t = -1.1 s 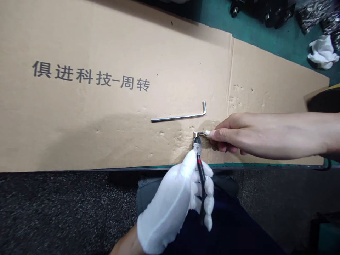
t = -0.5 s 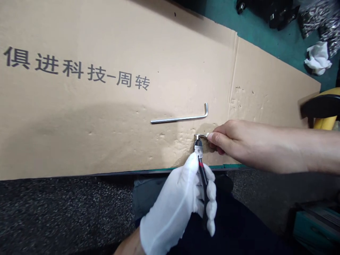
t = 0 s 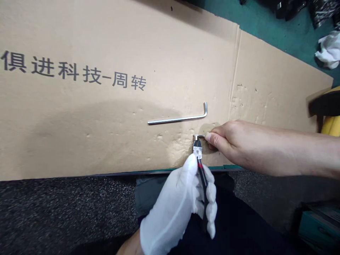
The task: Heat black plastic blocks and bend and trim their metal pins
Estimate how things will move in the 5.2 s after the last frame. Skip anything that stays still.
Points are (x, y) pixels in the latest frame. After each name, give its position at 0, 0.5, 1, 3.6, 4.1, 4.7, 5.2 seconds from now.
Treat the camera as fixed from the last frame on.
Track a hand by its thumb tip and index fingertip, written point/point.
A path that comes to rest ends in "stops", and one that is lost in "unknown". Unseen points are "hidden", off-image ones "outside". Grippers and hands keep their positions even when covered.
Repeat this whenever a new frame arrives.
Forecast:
slim metal hand tool: (206, 137) (207, 137) (207, 139) hidden (211, 74) (206, 73) (209, 72)

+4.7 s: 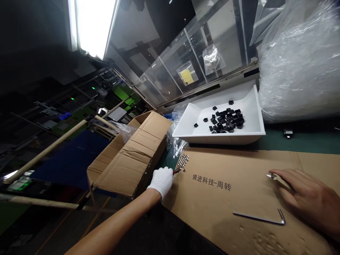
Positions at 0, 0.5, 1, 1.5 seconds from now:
black and red cutting pliers: (175, 171) (181, 175) stops
left hand: (175, 176)/(170, 174) (181, 179)/(176, 180) stops

